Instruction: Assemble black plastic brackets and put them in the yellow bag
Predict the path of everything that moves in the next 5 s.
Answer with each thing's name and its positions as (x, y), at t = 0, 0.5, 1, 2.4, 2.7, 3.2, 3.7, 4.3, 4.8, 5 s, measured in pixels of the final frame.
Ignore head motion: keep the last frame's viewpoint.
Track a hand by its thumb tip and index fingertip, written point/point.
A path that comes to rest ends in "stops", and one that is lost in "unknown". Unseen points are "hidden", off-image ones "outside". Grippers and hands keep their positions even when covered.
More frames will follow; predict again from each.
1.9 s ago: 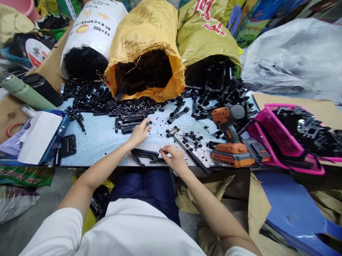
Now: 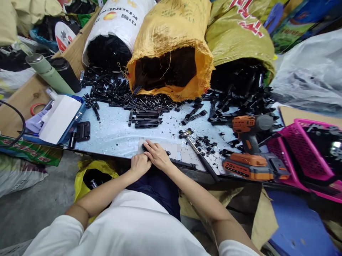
black plastic bracket: (151, 152) (167, 154) (172, 153) (169, 154) (172, 193) (153, 153) (155, 154) (172, 173) (145, 131) (145, 131)
left hand: (149, 156)/(147, 158) (162, 158)/(163, 145) (169, 170)/(169, 152) (167, 156)/(162, 146) (161, 175)/(156, 172) (147, 143)/(140, 147) (149, 143)/(142, 146) (163, 183)/(171, 161) (140, 116)/(137, 112) (134, 112)/(131, 113)
right hand: (147, 154)/(144, 144) (175, 162)/(184, 162) (200, 154)/(206, 154) (173, 159)/(183, 157) (190, 193)/(184, 186) (155, 155)/(160, 148) (157, 161)/(162, 149) (162, 145)/(154, 138) (141, 86)/(137, 83) (138, 89)/(136, 88)

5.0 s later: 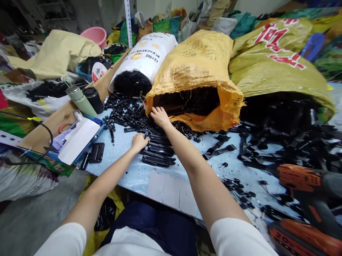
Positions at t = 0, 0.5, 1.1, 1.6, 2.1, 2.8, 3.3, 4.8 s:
black plastic bracket: hidden (189, 121) (215, 166) (181, 191) (170, 185) (169, 200) (164, 188) (178, 192)
flat black plastic strip: hidden hidden (217, 152) (217, 152) (217, 152) (217, 147) (197, 178) (189, 207)
left hand: (147, 138)/(143, 138) (152, 169)/(151, 171) (152, 185)/(152, 186) (152, 184)/(152, 185) (166, 193)/(170, 183) (165, 198)/(175, 197) (167, 194)/(171, 185) (213, 177)/(216, 174)
right hand: (153, 117)/(151, 115) (195, 119)/(194, 123) (220, 158)/(206, 158) (181, 185)/(190, 173) (172, 197)/(169, 178) (219, 139)/(228, 143) (199, 188)/(201, 179) (194, 211)/(194, 203)

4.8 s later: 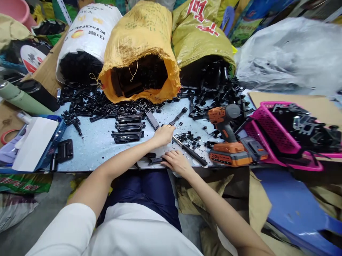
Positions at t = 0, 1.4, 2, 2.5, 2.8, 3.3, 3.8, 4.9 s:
black plastic bracket: (150, 155) (142, 156) (142, 155) (145, 157) (147, 160) (151, 222) (129, 146) (126, 146)
black plastic bracket: (153, 120) (153, 120) (153, 120) (153, 120) (153, 120) (153, 120) (148, 121) (134, 152)
flat black plastic strip: (157, 161) (164, 163) (162, 161) (161, 162) (157, 165) (157, 222) hidden hidden
left hand: (170, 134)/(173, 131) (131, 152)/(131, 152) (141, 170)/(146, 164) (144, 166)/(144, 154) (144, 161)/(138, 157) (122, 208)/(138, 207) (138, 153)/(135, 139) (130, 160)/(127, 159)
right hand: (162, 163)/(162, 158) (155, 160)/(151, 156) (164, 163)/(166, 151) (168, 159)/(170, 150) (157, 167)/(167, 161) (157, 227)/(147, 204) (139, 117)/(142, 114) (135, 155)/(131, 148)

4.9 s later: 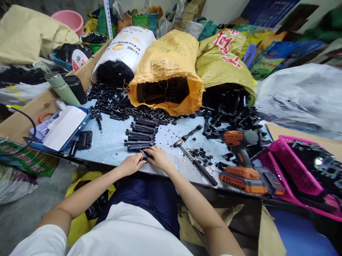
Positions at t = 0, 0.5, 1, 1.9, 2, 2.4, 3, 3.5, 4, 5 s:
black plastic bracket: (146, 155) (162, 153) (158, 156) (157, 162) stops
flat black plastic strip: (192, 132) (192, 132) (192, 132) (193, 129) (193, 129) (166, 172) (163, 170) (173, 173) (180, 176) (180, 176)
left hand: (144, 161)/(141, 160) (148, 158)/(147, 156) (154, 160)/(157, 153) (151, 162)/(160, 160) (150, 161)/(157, 159) (160, 167)/(161, 161) (160, 173)/(157, 163) (177, 124)/(181, 123) (173, 135)/(172, 135) (146, 154)/(143, 154)
right hand: (148, 158)/(145, 150) (161, 155)/(163, 147) (159, 163)/(158, 150) unknown

